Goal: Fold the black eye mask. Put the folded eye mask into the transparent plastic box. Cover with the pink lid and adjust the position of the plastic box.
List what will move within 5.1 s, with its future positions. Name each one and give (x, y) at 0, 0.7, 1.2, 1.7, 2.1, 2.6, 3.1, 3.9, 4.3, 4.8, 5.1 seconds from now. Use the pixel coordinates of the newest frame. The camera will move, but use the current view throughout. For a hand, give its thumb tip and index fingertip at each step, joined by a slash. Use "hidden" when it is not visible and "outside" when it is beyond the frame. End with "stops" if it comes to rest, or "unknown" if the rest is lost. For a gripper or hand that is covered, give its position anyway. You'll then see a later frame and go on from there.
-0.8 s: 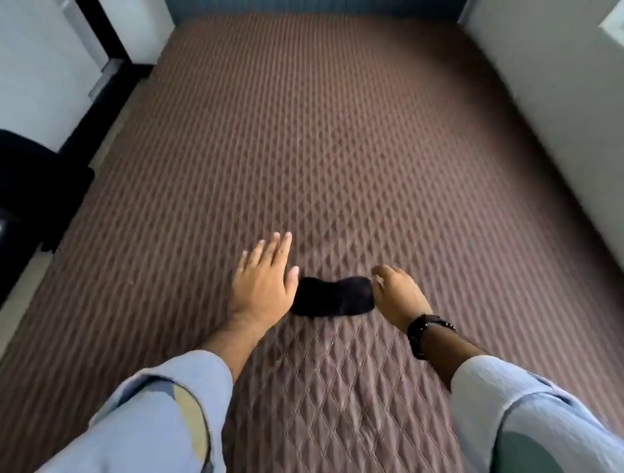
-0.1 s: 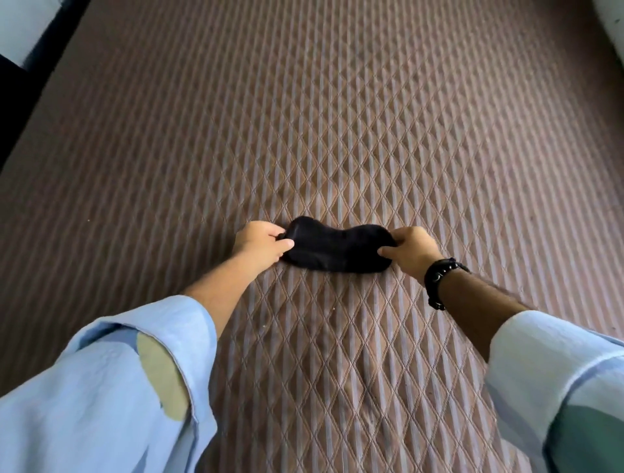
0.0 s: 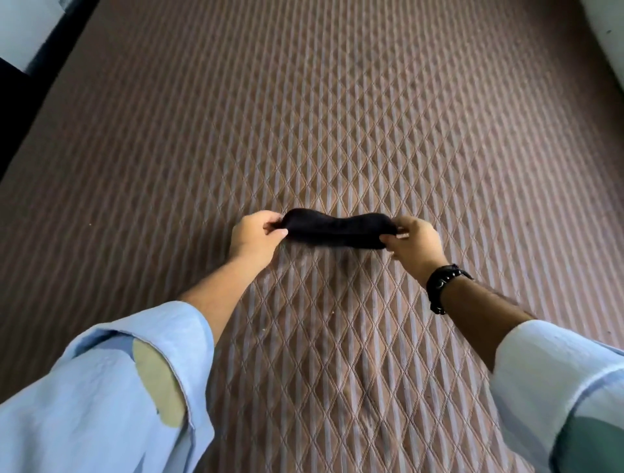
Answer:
black eye mask: (337, 230) (324, 253) (364, 257) (365, 260) (420, 267) hidden hidden hidden hidden hidden hidden
left hand: (278, 235)/(279, 222) (277, 242)/(268, 238) (350, 234)/(343, 222) (336, 256)/(326, 238) (382, 263)/(383, 258) unknown
right hand: (387, 238)/(384, 229) (370, 253)/(375, 250) (374, 252)/(376, 256) (377, 263)/(373, 269) (424, 277)/(419, 279) unknown

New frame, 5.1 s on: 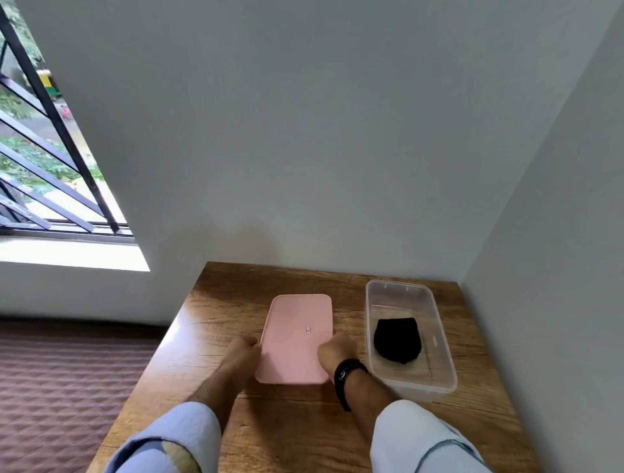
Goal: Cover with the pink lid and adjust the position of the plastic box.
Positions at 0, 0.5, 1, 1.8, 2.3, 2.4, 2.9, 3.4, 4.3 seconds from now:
pink lid: (296, 338) (343, 303) (401, 323) (401, 329) (407, 347) (405, 338) (408, 322) (414, 340) (384, 330)
transparent plastic box: (409, 338) (409, 338) (409, 338) (419, 371) (423, 382) (422, 374) (421, 352) (419, 353) (387, 344)
left hand: (258, 346)/(266, 349) (307, 314)/(307, 308) (359, 328)/(362, 320) (362, 324)/(358, 309) (369, 335)/(364, 333) (367, 331)/(363, 328) (371, 286)/(375, 266) (379, 299)/(382, 278) (354, 285)/(356, 275)
right hand: (328, 345)/(324, 343) (390, 306)/(381, 308) (450, 336)/(433, 333) (439, 352)/(428, 328) (450, 353)/(443, 362) (447, 346)/(440, 355) (445, 314)/(442, 324) (449, 293)/(442, 302) (420, 308)/(418, 321)

